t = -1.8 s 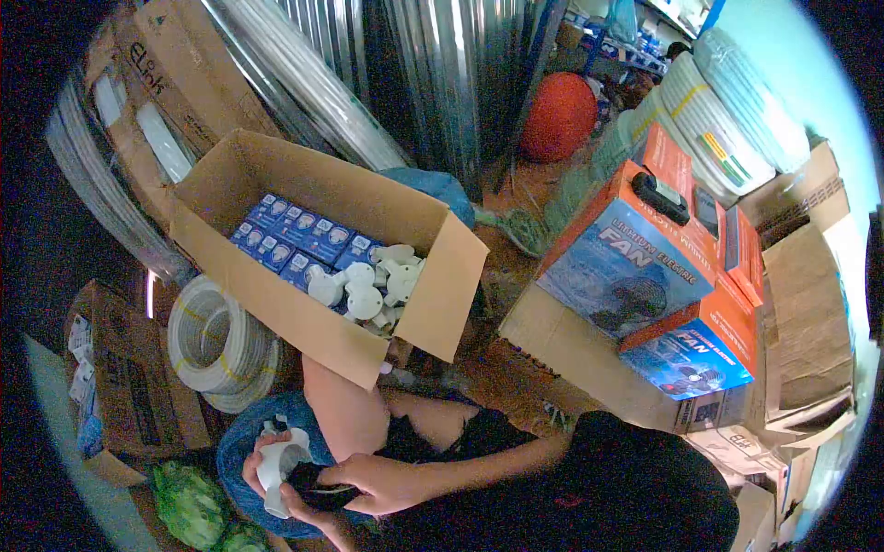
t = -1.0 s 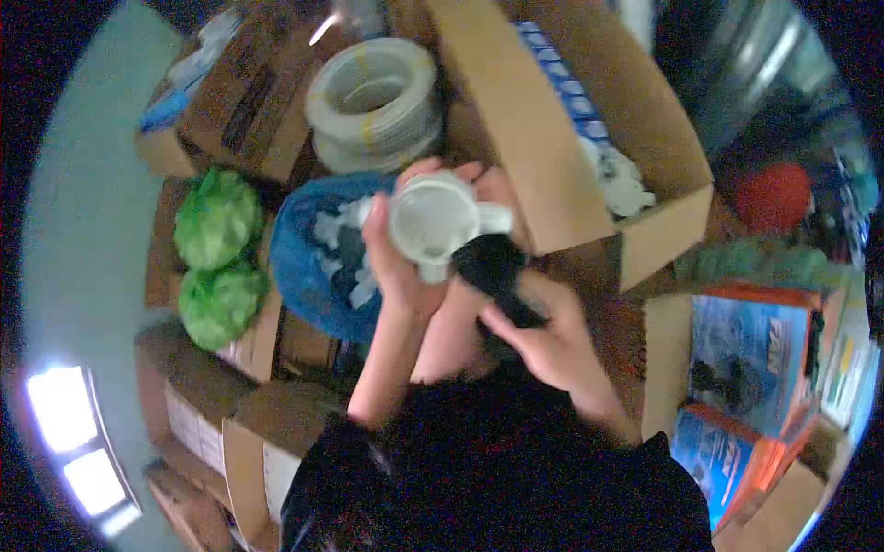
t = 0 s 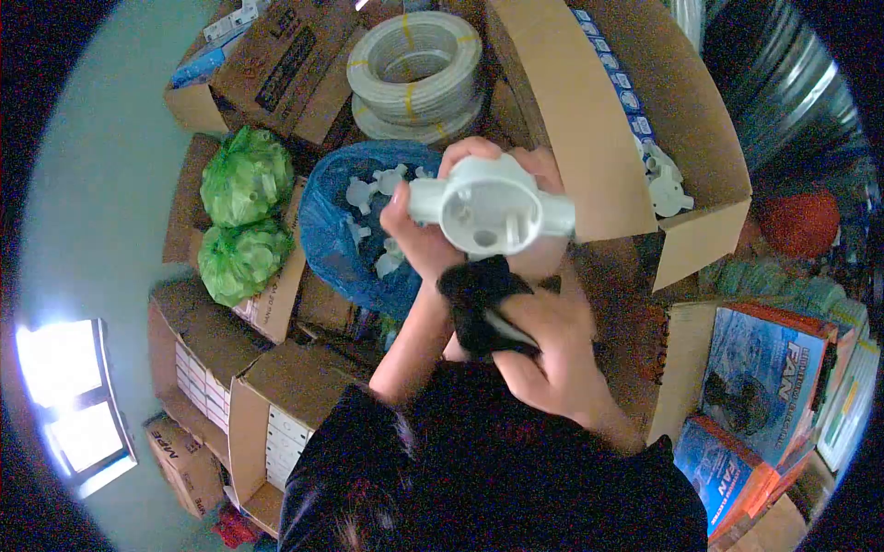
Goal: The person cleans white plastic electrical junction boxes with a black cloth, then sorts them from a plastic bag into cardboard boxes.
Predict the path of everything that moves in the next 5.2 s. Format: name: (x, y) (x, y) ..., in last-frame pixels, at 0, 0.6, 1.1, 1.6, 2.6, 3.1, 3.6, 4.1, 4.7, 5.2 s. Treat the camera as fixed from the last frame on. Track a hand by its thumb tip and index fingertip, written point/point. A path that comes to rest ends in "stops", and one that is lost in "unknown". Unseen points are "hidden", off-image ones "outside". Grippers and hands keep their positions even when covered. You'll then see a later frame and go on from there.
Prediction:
white three-way plastic junction box: (490, 208) (489, 204) (495, 212) (470, 220) (497, 239) (470, 227) (504, 240) (478, 199) (505, 247) (488, 224)
black cloth: (483, 299) (476, 245) (488, 240) (553, 261) (486, 280) (458, 283) (496, 278) (604, 257) (497, 293) (637, 260)
left hand: (392, 181)/(482, 145) (389, 205)/(477, 158) (411, 196)/(494, 168) (400, 190)/(473, 165) (404, 222)/(496, 189) (376, 203)/(457, 171) (429, 198)/(510, 198) (400, 164)/(495, 158) (380, 260)/(493, 184) (385, 190)/(488, 160)
right hand: (488, 350)/(491, 305) (449, 303)/(467, 274) (473, 298)/(487, 253) (540, 315)/(545, 293) (479, 345)/(495, 318) (466, 347)/(479, 305) (504, 328)/(492, 281) (582, 313)/(574, 295) (478, 358)/(496, 309) (622, 306)/(618, 311)

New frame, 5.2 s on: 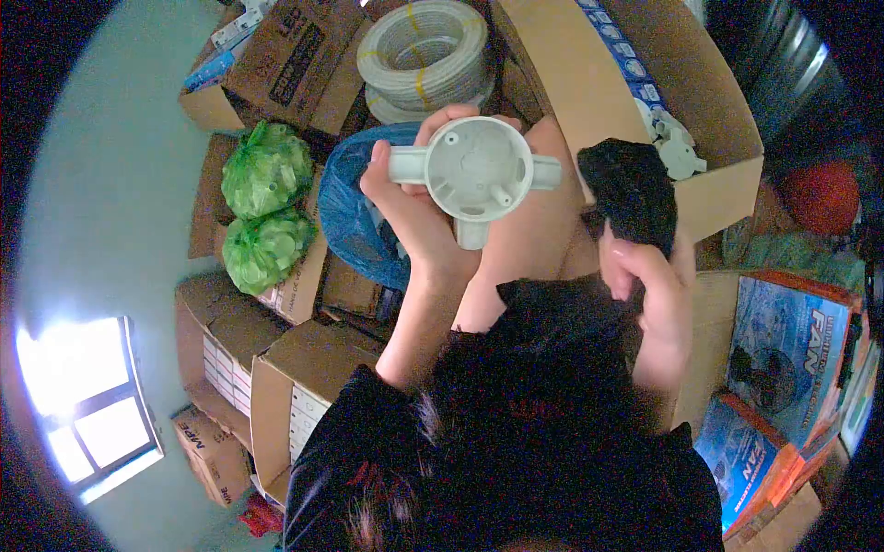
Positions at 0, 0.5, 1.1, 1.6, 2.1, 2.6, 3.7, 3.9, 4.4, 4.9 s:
white three-way plastic junction box: (477, 170) (494, 185) (450, 201) (514, 171) (496, 180) (492, 200) (459, 217) (467, 210) stops
black cloth: (630, 195) (554, 204) (578, 236) (602, 194) (574, 218) (514, 218) (492, 257) (565, 244) (606, 230) (603, 233)
left hand: (376, 144)/(472, 111) (394, 202)/(482, 119) (336, 266)/(394, 138) (429, 235)/(460, 93) (502, 235)/(435, 127) (506, 250)/(424, 189) (366, 252)/(371, 148) (371, 235)/(391, 180) (324, 276)/(398, 196) (325, 262)/(386, 143)
right hand: (618, 242)/(617, 250) (528, 272)/(531, 247) (566, 308)/(549, 296) (560, 241)/(557, 213) (556, 280)/(558, 233) (524, 306)/(532, 255) (540, 350)/(518, 305) (573, 318)/(562, 295) (595, 297)/(603, 282) (589, 311)/(598, 289)

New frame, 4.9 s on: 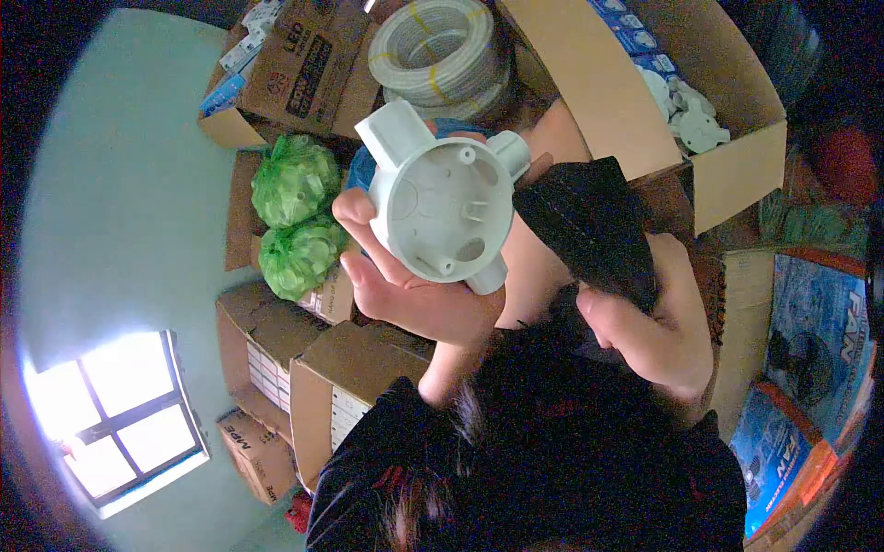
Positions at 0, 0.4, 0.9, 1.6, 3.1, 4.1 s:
white three-way plastic junction box: (443, 210) (444, 209) (459, 194) (474, 176) (485, 194) (457, 178)
black cloth: (590, 224) (589, 223) (545, 206) (498, 214) (509, 199) (584, 178)
left hand: (316, 275)/(352, 161) (321, 273)/(357, 163) (343, 199)/(403, 165) (341, 156)/(427, 138) (429, 163)/(450, 170) (401, 145)/(446, 132)
right hand: (578, 310)/(588, 286) (581, 309)/(588, 282) (558, 269)/(548, 227) (524, 269)/(497, 215) (541, 258)/(539, 235) (585, 250)/(584, 226)

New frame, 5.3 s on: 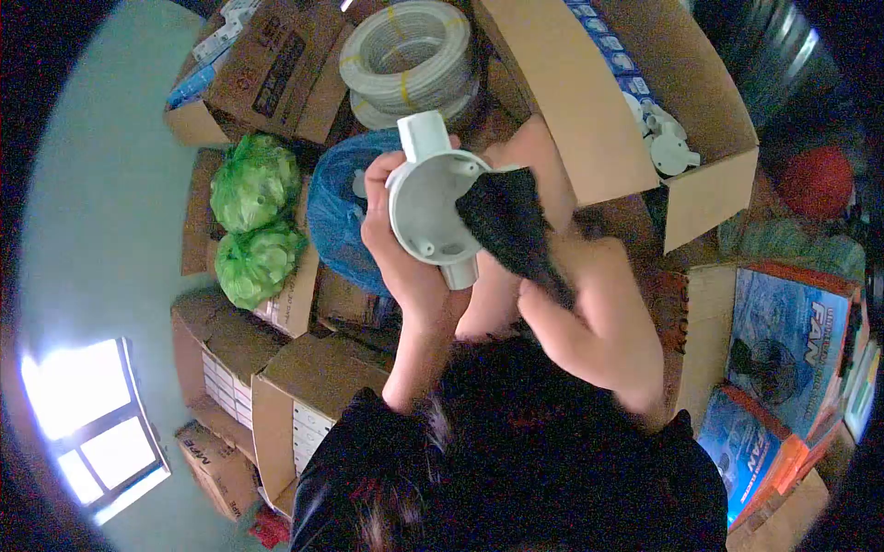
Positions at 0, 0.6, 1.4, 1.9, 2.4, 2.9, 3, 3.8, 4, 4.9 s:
white three-way plastic junction box: (442, 207) (444, 205) (424, 189) (433, 196) (457, 189) (486, 178) (487, 181) (472, 198) (443, 184) (538, 211)
black cloth: (508, 225) (487, 232) (601, 200) (594, 212) (480, 203) (505, 192) (509, 196) (522, 224) (613, 194) (566, 222)
left hand: (388, 175)/(415, 151) (440, 177)/(425, 153) (326, 184)/(419, 117) (334, 185)/(422, 132) (403, 195)/(438, 144) (457, 198)/(445, 158) (472, 199)/(449, 163) (438, 243)/(422, 164) (381, 205)/(417, 138) (547, 274)/(512, 174)
right hand: (530, 286)/(516, 267) (506, 278)/(502, 266) (586, 258)/(585, 268) (579, 272)/(584, 295) (513, 252)/(503, 219) (524, 249)/(531, 214) (527, 244)/(530, 215) (544, 281)/(540, 248) (600, 242)/(586, 239) (553, 278)/(547, 258)

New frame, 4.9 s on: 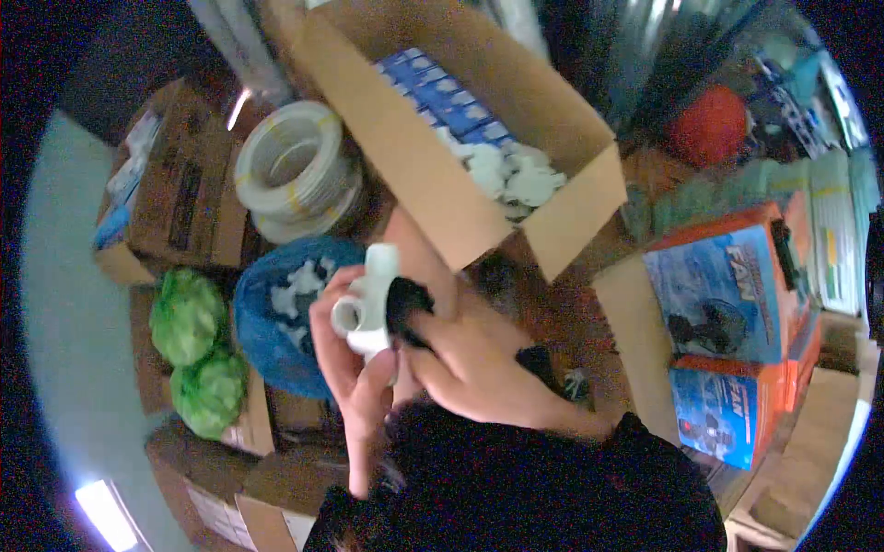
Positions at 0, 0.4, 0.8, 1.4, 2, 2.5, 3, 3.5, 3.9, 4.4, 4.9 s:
white three-way plastic junction box: (373, 310) (357, 317) (362, 319) (355, 332) (332, 314) (344, 317) (354, 328) (363, 318) (368, 323) (352, 316) (367, 321)
black cloth: (409, 306) (383, 337) (377, 338) (373, 350) (442, 286) (401, 317) (483, 292) (493, 295) (493, 299) (421, 359) (420, 332)
left hand: (392, 357)/(349, 287) (350, 336)/(333, 335) (333, 341)/(326, 331) (322, 352)/(323, 343) (280, 306)/(298, 284) (345, 331)/(346, 270) (304, 295)/(357, 253) (323, 282)/(364, 245) (324, 289)/(361, 255) (301, 289)/(354, 248) (313, 300)/(363, 260)
right hand: (410, 355)/(405, 339) (407, 381)/(411, 358) (398, 385)/(398, 360) (402, 390)/(409, 374) (434, 331)/(445, 342) (398, 373)/(393, 340) (456, 335)/(447, 322) (462, 336)/(473, 350) (465, 338)/(471, 348) (445, 390)/(435, 375) (440, 378)/(423, 361)

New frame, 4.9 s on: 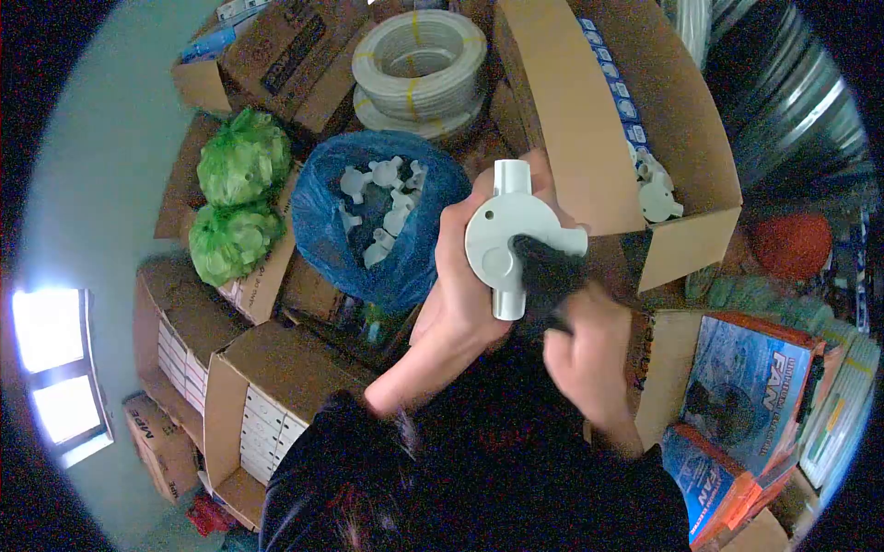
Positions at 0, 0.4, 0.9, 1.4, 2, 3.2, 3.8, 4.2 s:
white three-way plastic junction box: (511, 240) (515, 246) (512, 251) (513, 255) (513, 256) (504, 255) (512, 268) (522, 271)
black cloth: (546, 279) (523, 299) (559, 298) (548, 285) (547, 295) (491, 321) (545, 301) (528, 329)
left hand: (467, 189)/(534, 179) (481, 195)/(533, 190) (488, 192)/(545, 201) (464, 203)/(537, 192) (476, 217)/(531, 206) (455, 210)/(513, 209) (441, 285)/(524, 206) (486, 339)/(519, 208)
right hand: (539, 333)/(535, 308) (530, 337)/(532, 318) (557, 321)/(554, 308) (549, 328)/(549, 315) (564, 325)/(566, 318) (512, 364)/(503, 341) (533, 351)/(538, 332) (540, 368)/(535, 352)

